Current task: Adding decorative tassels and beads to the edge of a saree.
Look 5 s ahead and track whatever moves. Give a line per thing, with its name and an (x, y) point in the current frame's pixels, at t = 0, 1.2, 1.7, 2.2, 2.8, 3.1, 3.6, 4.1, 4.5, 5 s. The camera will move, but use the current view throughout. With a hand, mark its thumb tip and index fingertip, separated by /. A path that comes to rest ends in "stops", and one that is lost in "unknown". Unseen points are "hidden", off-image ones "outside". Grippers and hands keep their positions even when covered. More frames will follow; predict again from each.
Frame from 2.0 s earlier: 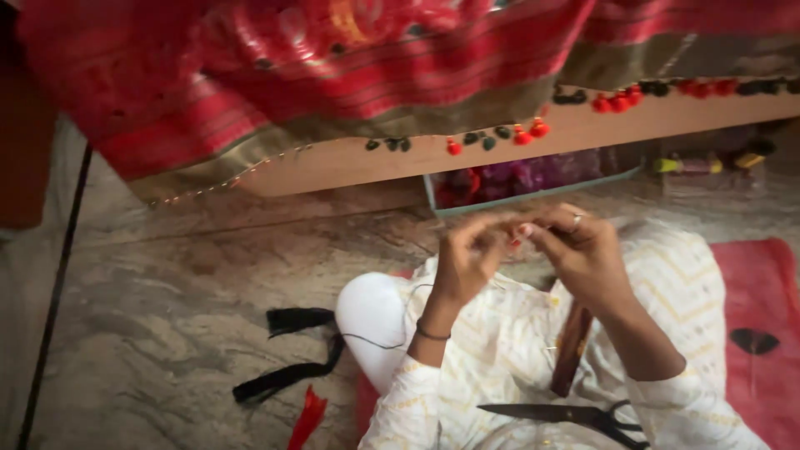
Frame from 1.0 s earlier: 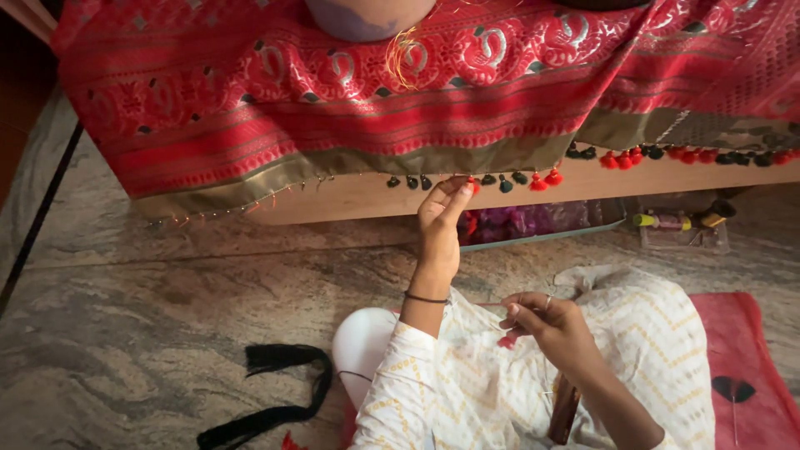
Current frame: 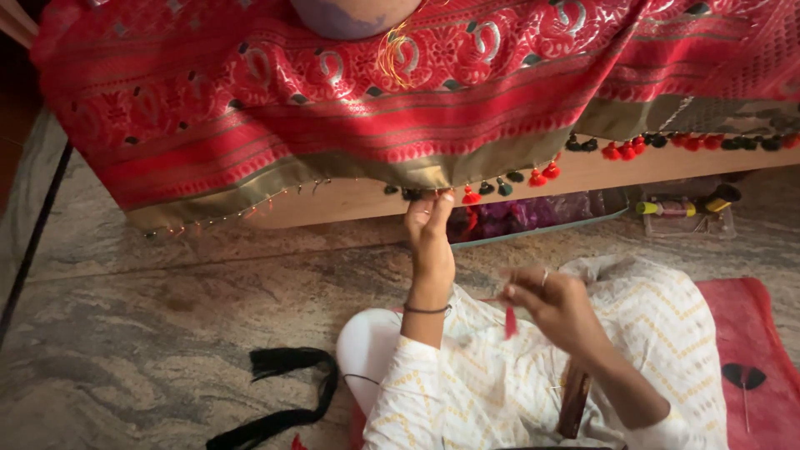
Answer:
red thread bundle with needle: (510, 320) (470, 232) (481, 234) (497, 238) (491, 251) (491, 246) (478, 238) (479, 146) (475, 207) (461, 226)
left hand: (445, 195)/(450, 189) (452, 213)/(454, 211) (465, 216)/(453, 199) (472, 216)/(485, 207) (466, 209)/(480, 194) (464, 209)/(478, 185) (467, 203)/(484, 163) (463, 203)/(484, 205) (454, 213)/(447, 202) (456, 215)/(442, 226)
right hand: (512, 290)/(503, 277) (469, 207)/(466, 204) (486, 207)/(476, 194) (496, 196)/(497, 183) (487, 191)/(480, 186) (489, 185)/(482, 177) (486, 157)/(482, 150) (511, 39)/(513, 33) (537, 171)/(540, 160) (484, 230)/(472, 226)

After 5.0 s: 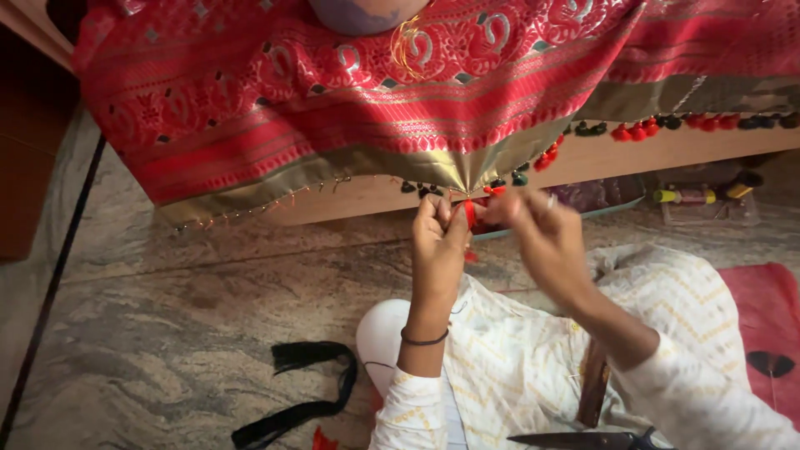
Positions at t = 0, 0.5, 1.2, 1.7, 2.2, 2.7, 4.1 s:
red thread bundle with needle: (470, 219) (481, 204) (514, 208) (487, 228) (478, 219) (488, 209) (482, 226)
brown comb: (594, 381) (594, 381) (594, 381) (594, 381) (594, 381) (594, 381) (542, 229)
left hand: (464, 208)/(450, 219) (451, 202)/(472, 189) (472, 201)/(474, 199) (464, 206)/(467, 197) (470, 212)/(478, 207) (483, 192)/(499, 193) (472, 198)/(489, 198)
right hand: (493, 222)/(481, 219) (483, 214)/(469, 222) (559, 221)/(543, 236) (531, 283)/(512, 261) (490, 192)/(476, 188) (489, 216)/(481, 217) (550, 236)/(523, 212)

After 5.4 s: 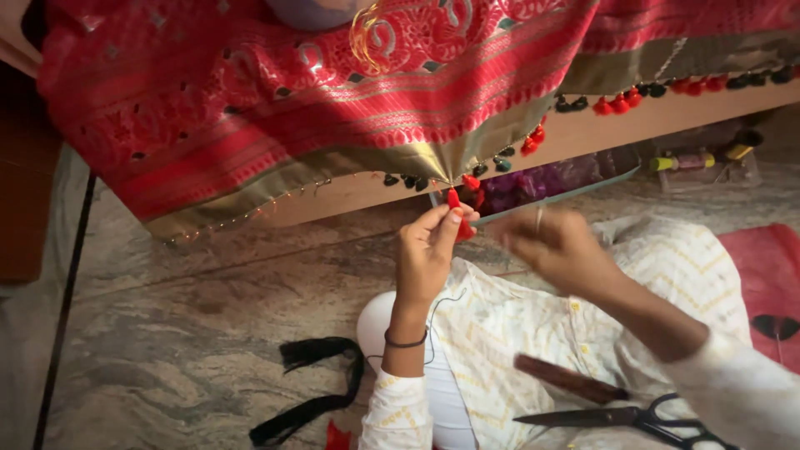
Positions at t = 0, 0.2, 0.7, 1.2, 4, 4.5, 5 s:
red thread bundle with needle: (460, 219) (469, 232) (467, 229) (455, 197) (467, 207) (472, 218) (475, 210)
left hand: (456, 211)/(470, 209) (462, 216)/(471, 218) (461, 204)/(476, 206) (459, 201)/(465, 197) (462, 195)/(468, 194) (469, 198)/(474, 197) (472, 195)/(478, 195)
right hand: (504, 245)/(496, 236) (458, 196)/(445, 199) (471, 220)/(458, 219) (502, 153)/(483, 132) unknown

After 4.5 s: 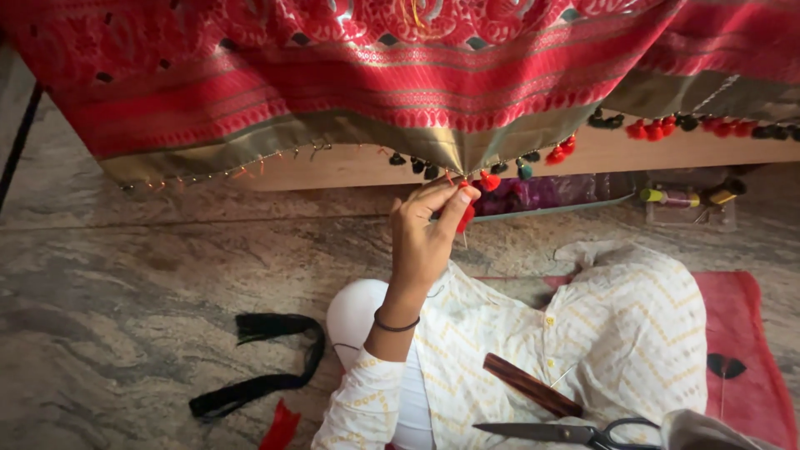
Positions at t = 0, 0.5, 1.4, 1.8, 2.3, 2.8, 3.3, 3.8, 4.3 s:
red thread bundle with needle: (465, 212) (469, 206) (463, 203) (461, 199) (439, 225) (453, 219) (443, 220) (456, 197) (449, 201)
short gold thread: hidden hidden hidden (454, 181) hidden hidden hidden hidden (435, 172)
left hand: (466, 191)/(471, 191) (470, 189)/(476, 190) (456, 200)/(460, 197) (453, 202)/(461, 200) (454, 204)/(451, 195) (448, 200)/(463, 200) (455, 198)/(456, 194) (453, 203)/(468, 203) (462, 194)/(463, 189)

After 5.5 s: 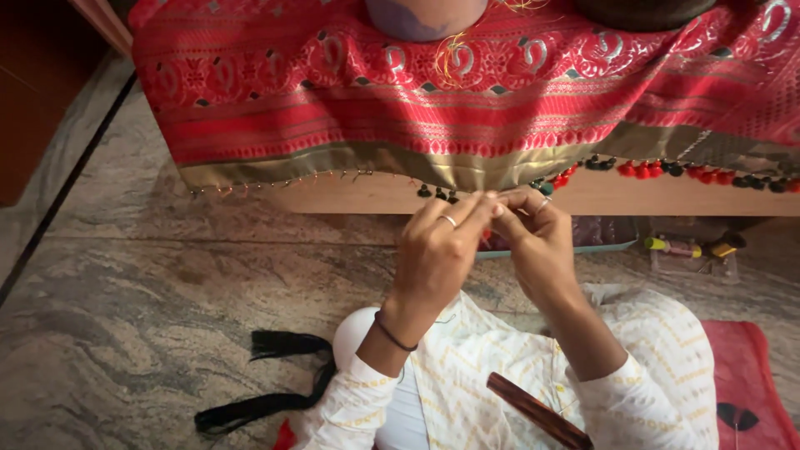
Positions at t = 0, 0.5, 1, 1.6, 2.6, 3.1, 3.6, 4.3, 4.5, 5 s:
red thread bundle with needle: (485, 234) (488, 226) (488, 226) (488, 226) (488, 226) (488, 226) (488, 226) (488, 226) (489, 212) (510, 201)
black-handled scissors: (570, 443) (570, 443) (570, 443) (570, 443) (570, 443) (570, 443) (570, 443) (570, 443) (570, 443) outside
short gold thread: hidden (490, 203) (487, 210) (484, 204) (497, 201) (489, 195) (491, 189) (496, 191) (489, 197) (472, 210)
left hand: (487, 221)/(491, 199) (484, 212)/(482, 205) (481, 206)/(479, 204) (471, 203)/(477, 201) (493, 207)/(491, 198) (488, 199)/(483, 191) (472, 189)/(470, 193) (487, 175)/(485, 199) (475, 195)/(486, 193) (502, 202)/(485, 185)
right hand: (499, 206)/(495, 205) (500, 212)/(504, 209) (491, 216)/(496, 202) (511, 209)/(507, 207) (508, 203)/(509, 198) (500, 199)/(499, 185) (508, 199)/(511, 192) (515, 186)/(511, 188) (515, 238)/(516, 236) outside

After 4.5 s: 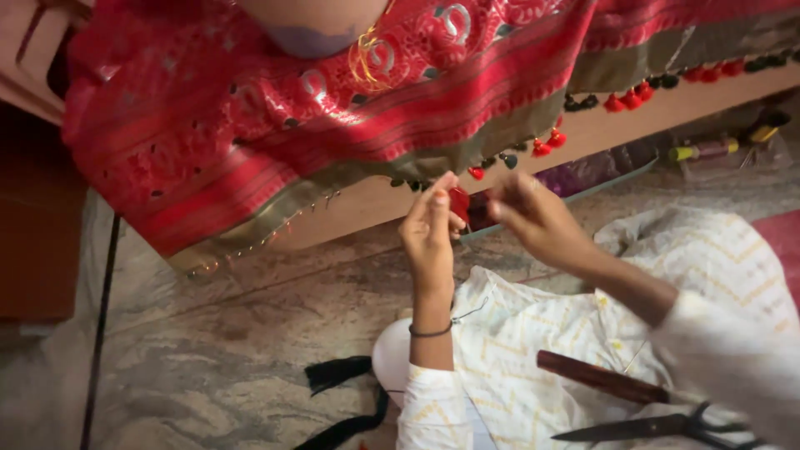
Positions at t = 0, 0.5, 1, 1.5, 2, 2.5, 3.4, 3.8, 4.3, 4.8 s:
red thread bundle with needle: (459, 204) (469, 194) (466, 202) (466, 202) (466, 202) (457, 207) (435, 246) (442, 254) (453, 252) (456, 242)
black-handled scissors: (662, 426) (689, 424) (661, 340) (567, 286) (566, 282) (600, 237) (587, 221) (559, 225) (577, 221) (643, 435)
short gold thread: (452, 189) (443, 206) (435, 221) (434, 211) (424, 208) hidden hidden hidden hidden hidden
left hand: (439, 191)/(452, 183) (469, 190)/(445, 178) (432, 229)/(433, 226) (427, 229)/(427, 228) (427, 211)/(425, 210) (452, 186)/(463, 186) (442, 219)/(462, 219) (448, 221)/(466, 220) (451, 216)/(465, 215) (438, 222)/(451, 217)
right hand: (500, 216)/(501, 212) (748, 443)/(739, 431) (672, 376)/(671, 367) (616, 322)/(622, 336) (593, 317)/(607, 333) (660, 296)/(660, 263) (636, 288)/(646, 235) (599, 278)/(608, 223) (621, 270)/(651, 245) (695, 434)/(675, 421)

